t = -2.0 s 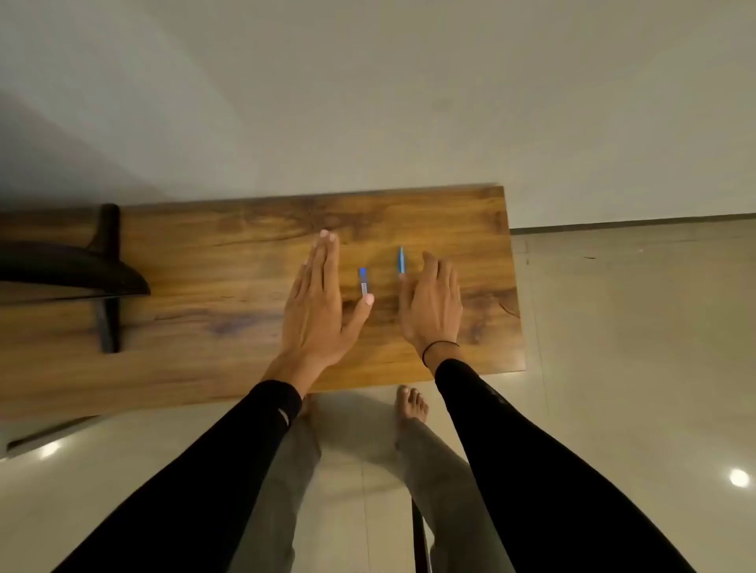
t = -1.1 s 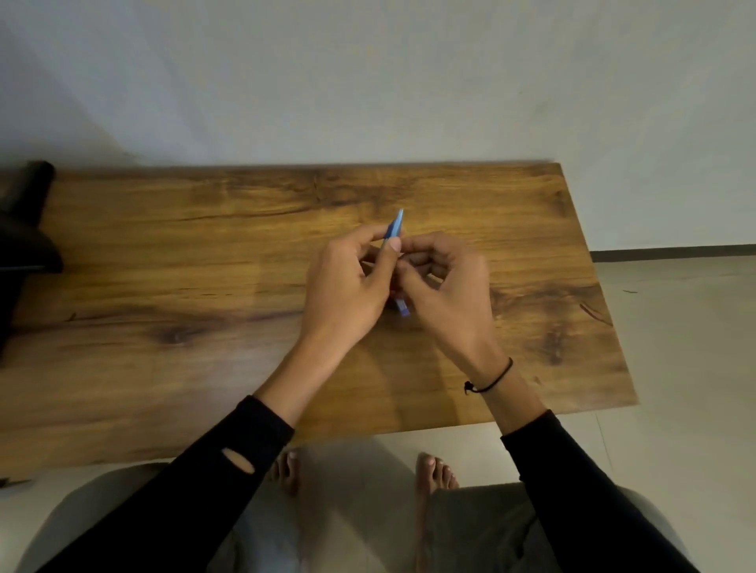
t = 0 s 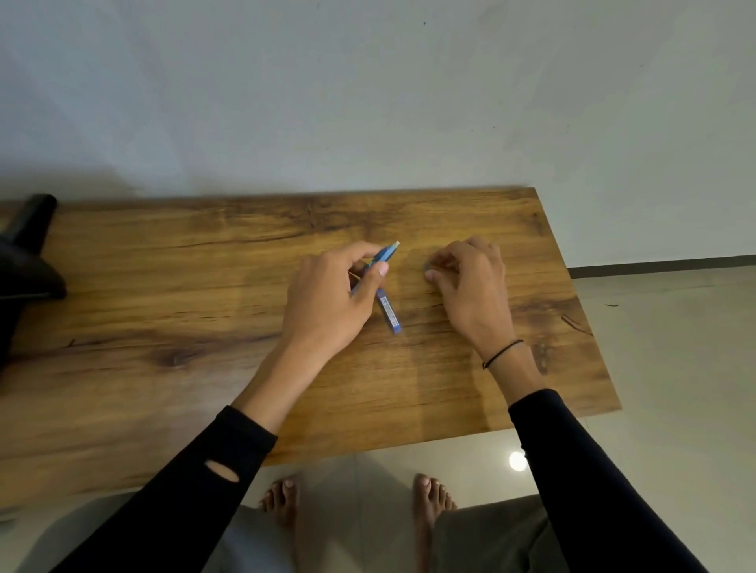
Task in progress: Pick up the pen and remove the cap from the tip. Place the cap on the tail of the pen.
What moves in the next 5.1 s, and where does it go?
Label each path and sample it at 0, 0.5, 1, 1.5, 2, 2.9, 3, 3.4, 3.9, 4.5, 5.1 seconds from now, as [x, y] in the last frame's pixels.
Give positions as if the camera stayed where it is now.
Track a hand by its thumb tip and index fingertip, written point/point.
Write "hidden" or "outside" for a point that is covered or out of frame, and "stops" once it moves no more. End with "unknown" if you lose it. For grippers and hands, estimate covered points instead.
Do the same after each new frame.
blue mechanical pencil: [377, 261] [390, 267] [381, 264] [346, 274] [336, 276] [289, 316] [283, 321] stops
translucent purple lead case: [387, 310] [387, 310] [387, 310] [387, 310] [388, 302] [405, 279] [406, 278] [413, 266] [383, 262] [397, 246] [403, 269]
blue square lead case cap: [376, 282] [376, 282] [376, 282] [376, 282] [372, 289] [359, 275] [367, 289] [372, 296] stops
tiny white pencil eraser: [397, 243] [413, 251] [428, 269] [441, 284] hidden hidden hidden hidden hidden hidden hidden
left hand: [383, 259]/[392, 245] [399, 265]/[406, 245] [384, 262]/[387, 253] [348, 267]/[348, 252] [356, 251]/[352, 251] [357, 262]/[359, 274] [368, 278]/[366, 292] [364, 245]/[375, 263] [283, 214]/[398, 212] [284, 211]/[400, 205] [278, 216]/[395, 205]
right hand: [431, 272]/[433, 262] [413, 248]/[413, 250] [440, 257]/[445, 266] [440, 252]/[443, 262] [379, 293]/[394, 290] [389, 261]/[397, 267] [390, 262]/[397, 265] [397, 254]/[401, 258] [397, 269]/[376, 270] [412, 252]/[393, 250] [400, 268]/[386, 266]

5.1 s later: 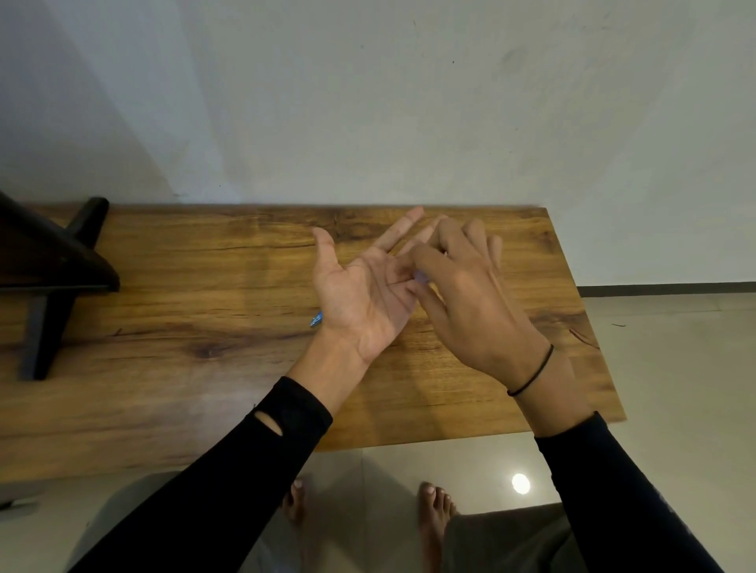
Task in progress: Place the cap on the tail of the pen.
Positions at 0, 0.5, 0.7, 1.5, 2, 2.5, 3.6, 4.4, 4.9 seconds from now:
blue mechanical pencil: [317, 320] [317, 320] [317, 320] [367, 276] [426, 247] [427, 247] [415, 235] [391, 222] [392, 225]
translucent purple lead case: [423, 278] [416, 298] [417, 295] [482, 255] [492, 258] [493, 253] [477, 246] [422, 292] [416, 299]
left hand: [314, 225]/[418, 219] [333, 226]/[422, 237] [332, 226]/[420, 236] [376, 283]/[366, 267] [414, 257]/[423, 247] [416, 256]/[423, 243] [409, 244]/[419, 229] [385, 231]/[393, 214] [388, 236]/[394, 220]
right hand: [422, 276]/[410, 274] [416, 298]/[416, 294] [414, 295]/[415, 291] [445, 244]/[449, 244] [448, 236]/[453, 236] [445, 236]/[445, 235] [441, 240]/[449, 228] [431, 290]/[431, 298] [425, 308]/[429, 289]

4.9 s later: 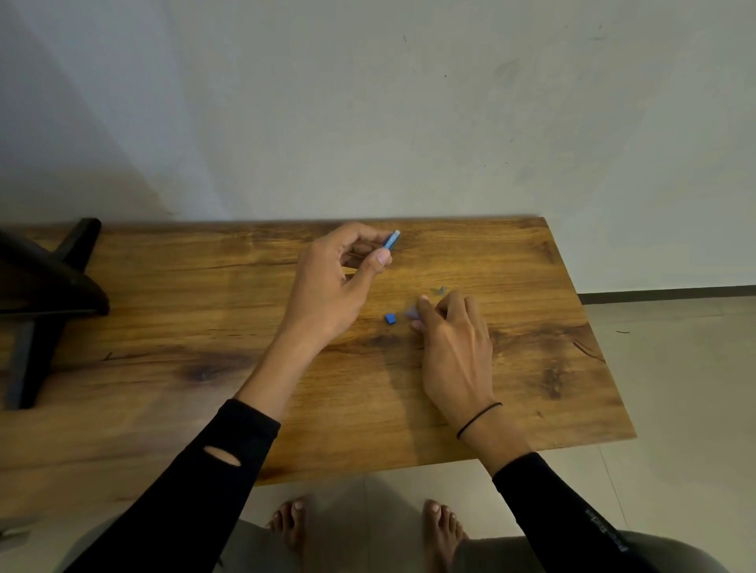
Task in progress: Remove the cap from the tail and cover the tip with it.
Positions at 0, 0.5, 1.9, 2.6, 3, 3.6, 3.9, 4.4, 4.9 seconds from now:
blue mechanical pencil: [389, 243] [392, 245] [416, 279] [412, 283] [406, 278] [403, 279] [402, 277] [404, 279] [409, 278]
translucent purple lead case: [416, 314] [430, 324] stops
small translucent pencil end cap: [441, 291] [441, 291] hidden hidden hidden hidden [440, 267] stops
tiny white pencil eraser: hidden [456, 309] [442, 266] [440, 273] [436, 267] [433, 269] [431, 268] hidden hidden
left hand: [386, 251]/[391, 235] [388, 253]/[395, 238] [420, 283]/[431, 267] [419, 286]/[425, 265] [413, 280]/[420, 262] [411, 281]/[417, 262] [408, 282]/[416, 262] [410, 284]/[416, 264] [419, 281]/[422, 262]
right hand: [426, 322]/[429, 303] [480, 299]/[468, 288] [451, 263]/[449, 261] [441, 269]/[444, 268] [434, 271]/[442, 255] [445, 299]/[443, 289] [442, 273]/[443, 266] [444, 272]/[438, 263] [432, 271]/[433, 263]

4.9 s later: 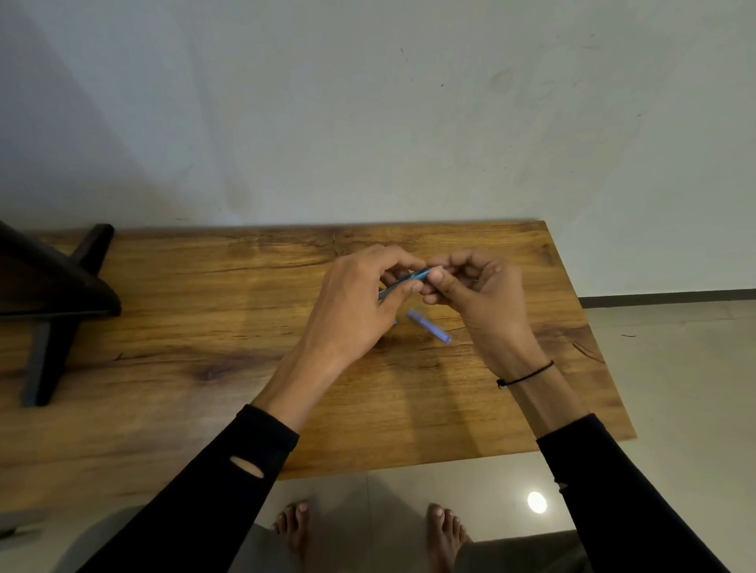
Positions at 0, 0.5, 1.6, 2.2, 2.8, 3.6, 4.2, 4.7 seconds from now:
blue mechanical pencil: [408, 280] [496, 236] outside outside outside [658, 119] [481, 287] [470, 289]
small translucent pencil end cap: [432, 269] [501, 207] outside outside outside [528, 112] [442, 268] [440, 268]
left hand: [418, 283]/[421, 264] [438, 262]/[434, 242] [392, 122]/[401, 121] [396, 138]/[403, 135] [412, 159]/[419, 141] [466, 238]/[447, 234] [404, 246]/[395, 257] [395, 246]/[389, 261]
right hand: [431, 273]/[431, 265] [503, 203]/[492, 207] outside outside outside [474, 190]/[478, 186] [469, 302]/[466, 295] [408, 306]/[437, 313]

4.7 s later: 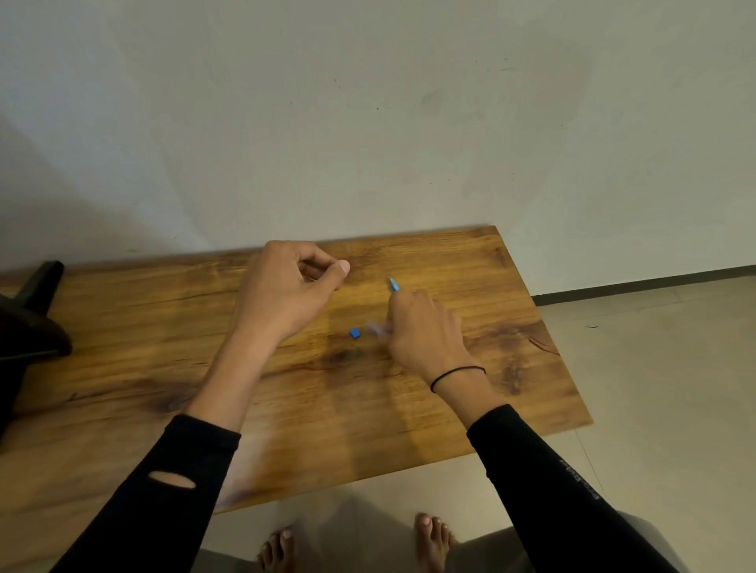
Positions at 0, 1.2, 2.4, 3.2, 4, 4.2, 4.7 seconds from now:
translucent purple lead case: [379, 330] [338, 282] [352, 290] [344, 290] [365, 327] [370, 334] [369, 334]
blue square lead case cap: [354, 333] [372, 260] [360, 272] [354, 261] [361, 303] [367, 312] [365, 310]
left hand: [346, 262]/[342, 277] [346, 277]/[349, 279] [358, 291]/[360, 293] [355, 274]/[358, 282] [358, 307]/[358, 300] [342, 295]/[343, 293] [326, 311]/[332, 298]
right hand: [368, 319]/[396, 323] [373, 267]/[382, 262] [362, 278]/[368, 271] [343, 290]/[359, 253] [363, 357]/[361, 290] [370, 362]/[364, 299] [380, 357]/[373, 296]

